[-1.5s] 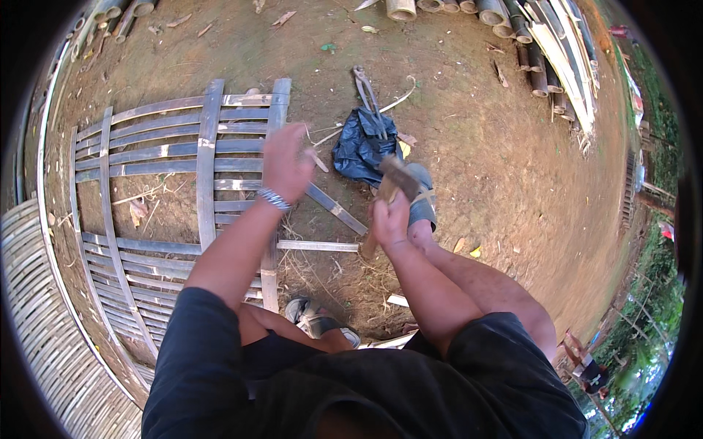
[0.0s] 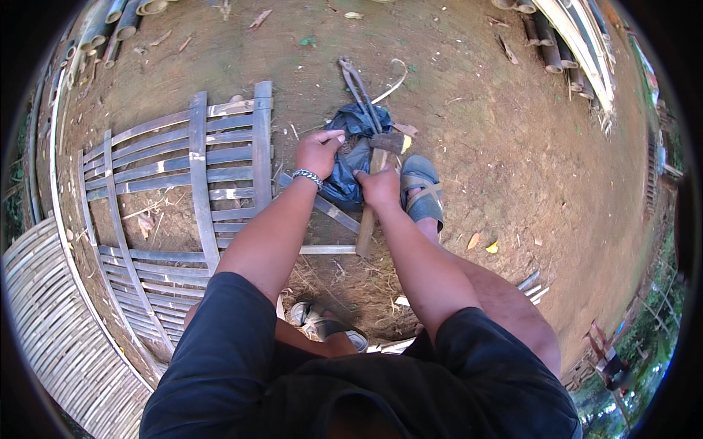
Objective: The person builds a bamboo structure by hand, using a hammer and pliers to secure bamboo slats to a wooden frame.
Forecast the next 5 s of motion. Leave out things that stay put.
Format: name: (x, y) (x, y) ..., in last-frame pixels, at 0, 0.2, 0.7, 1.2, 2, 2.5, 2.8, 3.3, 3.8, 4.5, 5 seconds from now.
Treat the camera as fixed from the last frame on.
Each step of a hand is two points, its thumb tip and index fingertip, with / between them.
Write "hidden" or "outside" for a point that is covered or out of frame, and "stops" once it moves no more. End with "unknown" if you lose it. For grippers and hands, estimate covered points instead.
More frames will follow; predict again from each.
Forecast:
wooden-handled hatchet: (377, 170) (377, 168) (325, 137) (295, 191) (291, 204) (240, 202) (235, 202) (232, 201) (230, 199) (231, 197) (252, 184)
black plastic bag: (351, 156) (341, 154) (337, 150) stops
small metal nail: hidden hidden (197, 212) (204, 202) (203, 200) (206, 200) (209, 196) (211, 195) hidden hidden hidden
left hand: (341, 139)/(340, 134) (329, 138)/(328, 133) (201, 199)/(200, 197) (207, 192)/(205, 189) (206, 193)/(203, 190) (210, 192)/(206, 189) (212, 193)/(208, 190) (213, 193)/(210, 191) (203, 199)/(190, 190) stops
right hand: (354, 174)/(376, 166) (357, 167)/(379, 164) (301, 138)/(315, 132) (278, 208)/(289, 196) (278, 218)/(285, 209) (245, 220)/(236, 193) (238, 218)/(232, 193) (237, 216)/(229, 192) (235, 213)/(231, 189) (237, 214)/(232, 189) (251, 203)/(251, 180)

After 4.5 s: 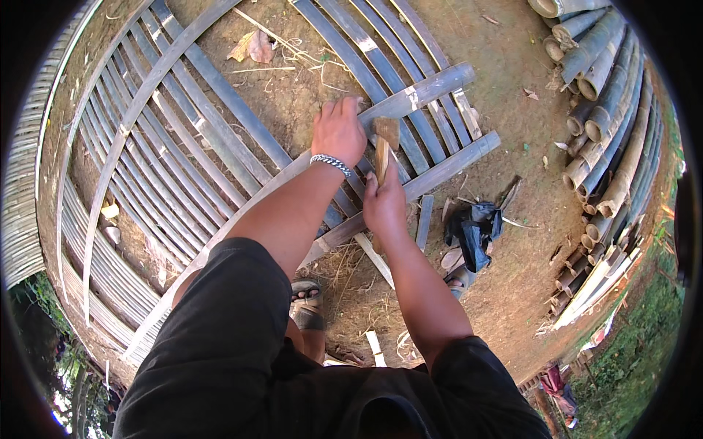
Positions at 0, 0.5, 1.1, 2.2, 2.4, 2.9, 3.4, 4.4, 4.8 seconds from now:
wooden-handled hatchet: (383, 157) (412, 176) (383, 160) (400, 157) (394, 160) (390, 165) (470, 221) (445, 217) (446, 224)
left hand: (355, 118)/(357, 102) (357, 122)/(358, 99) (356, 124)/(359, 100) (357, 122)/(359, 99) (356, 125)/(359, 101) (356, 125)/(359, 101) (356, 122)/(359, 98) (386, 192)/(396, 166) (384, 191)/(395, 165)
right hand: (373, 177)/(390, 153) (394, 186)/(412, 170) (374, 184)/(388, 160) (389, 178)/(403, 158) (381, 180)/(396, 164) (384, 186)/(394, 173) (455, 234)/(475, 223) (425, 233)/(452, 221) (460, 239)/(474, 232)

